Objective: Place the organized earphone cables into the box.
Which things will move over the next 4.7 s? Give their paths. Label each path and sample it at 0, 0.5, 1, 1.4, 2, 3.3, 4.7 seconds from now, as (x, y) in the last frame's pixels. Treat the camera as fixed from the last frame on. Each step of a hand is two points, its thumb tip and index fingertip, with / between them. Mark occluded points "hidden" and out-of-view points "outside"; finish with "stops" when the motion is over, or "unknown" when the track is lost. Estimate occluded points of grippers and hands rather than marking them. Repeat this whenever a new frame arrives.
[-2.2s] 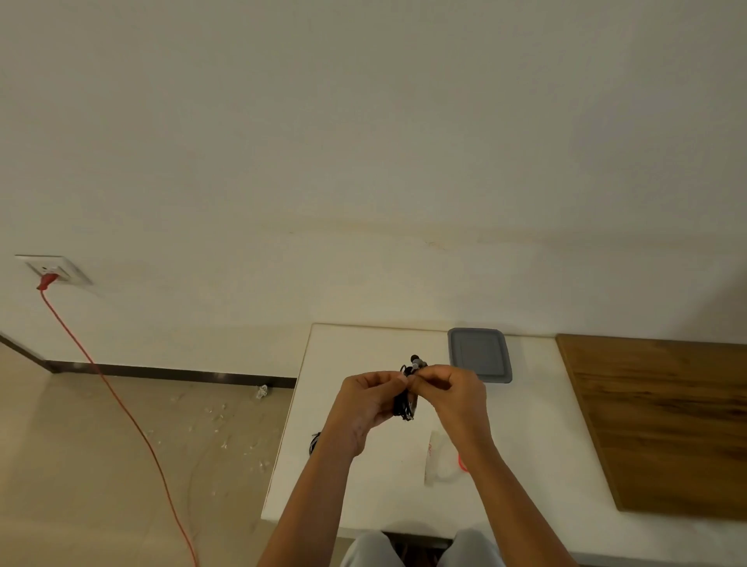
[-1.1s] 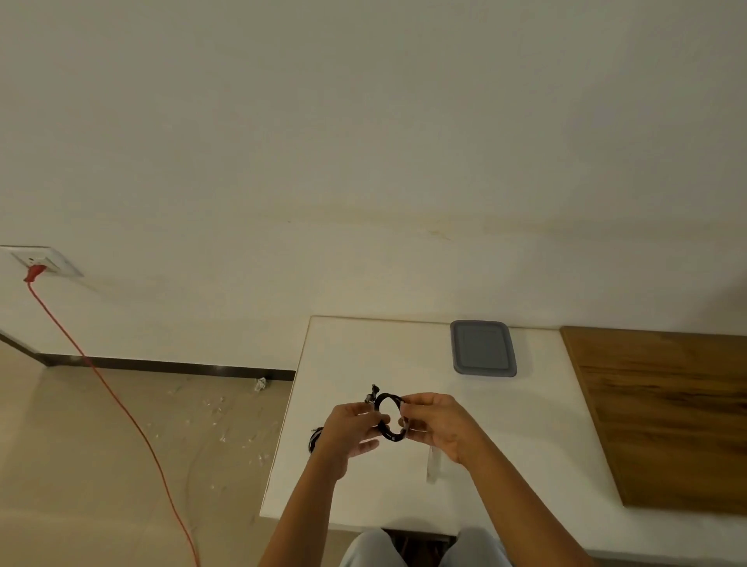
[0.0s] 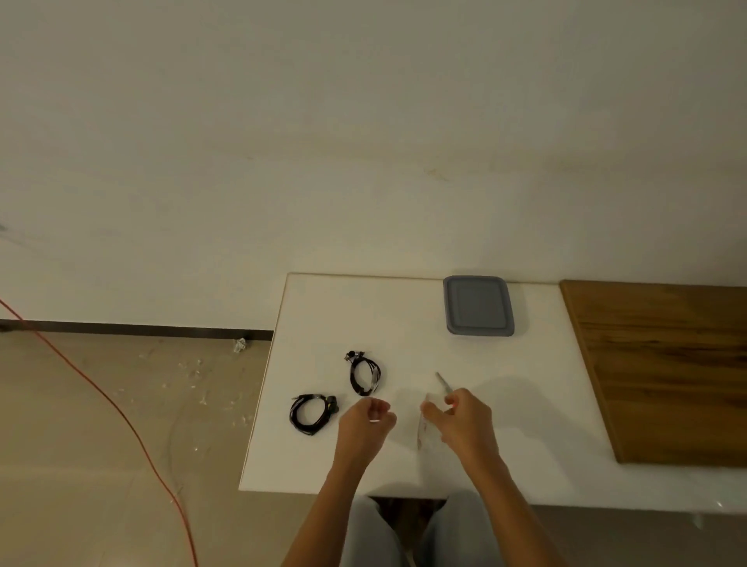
thin coiled black earphones: (364, 374) (364, 374) (364, 374) (364, 374) (364, 374) (364, 372) (404, 330)
thick coiled black earphones: (312, 413) (312, 413) (312, 413) (312, 413) (312, 413) (312, 413) (341, 402)
roll of clear tape: (425, 422) (402, 419) stops
gray square lid: (479, 305) (479, 305) (478, 306) (434, 343) (429, 339) (468, 338) (468, 338)
clear plastic box: (479, 310) (479, 310) (478, 311) (433, 347) (426, 345) (408, 328) (408, 328)
left hand: (391, 415)/(388, 410) (391, 402)/(389, 397) (404, 380)/(404, 375) (395, 376)/(399, 370) (386, 361)/(387, 361) (326, 370)/(329, 360) (331, 387)/(330, 384)
right hand: (428, 401)/(444, 402) (443, 399)/(449, 393) (448, 328)/(454, 320) (402, 400)/(410, 384) (392, 390)/(401, 368) (370, 391)/(365, 377) (417, 325)/(412, 333)

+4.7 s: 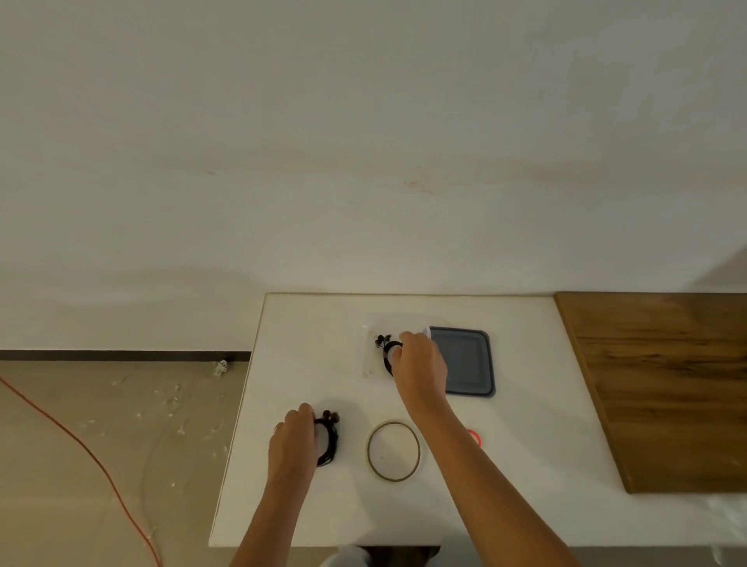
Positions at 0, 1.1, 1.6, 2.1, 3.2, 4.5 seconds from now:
thick coiled black earphones: (323, 438) (390, 359) (396, 361) (396, 361) hidden hidden
gray square lid: (462, 361) (462, 361) (460, 360) (423, 330) (403, 355) (429, 317)
clear plastic box: (394, 351) (394, 351) (394, 351) (394, 351) (403, 360) (429, 321)
left hand: (312, 421)/(311, 418) (363, 361)/(368, 335) (363, 378)/(357, 347) (369, 376)/(362, 345) (365, 368)/(364, 366) (387, 427)/(372, 420)
right hand: (406, 348)/(400, 358) (408, 344)/(405, 349) (462, 377)/(497, 368) (411, 356)/(415, 326) (438, 357)/(436, 360) (445, 379)/(456, 371)

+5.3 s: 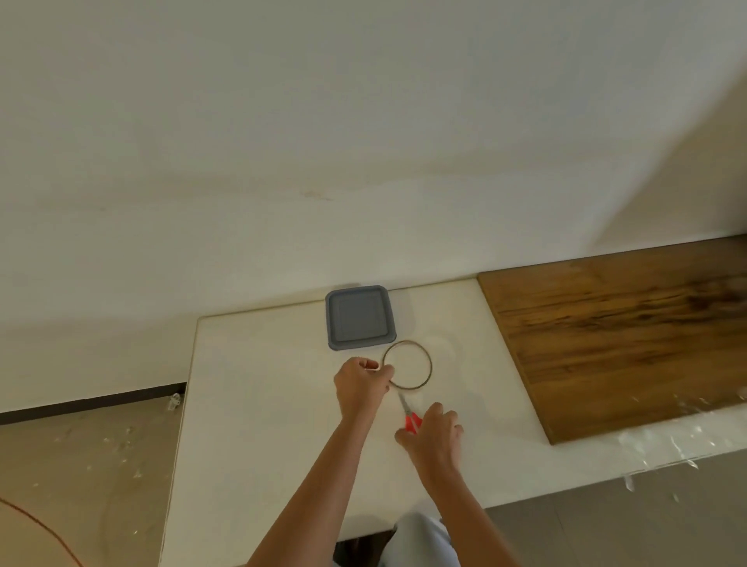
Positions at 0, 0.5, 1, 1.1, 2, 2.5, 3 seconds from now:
roll of clear tape: (406, 365) (423, 317) stops
red-handled scissors: (412, 419) (455, 375) (467, 315) stops
left hand: (392, 370)/(388, 376) (422, 334)/(414, 338) (411, 349)/(407, 345) (415, 346)/(416, 340) (381, 341)/(386, 311) stops
right hand: (403, 428)/(428, 417) (441, 385)/(466, 389) (455, 322)/(478, 322) (454, 321)/(476, 319) (434, 335)/(440, 328) stops

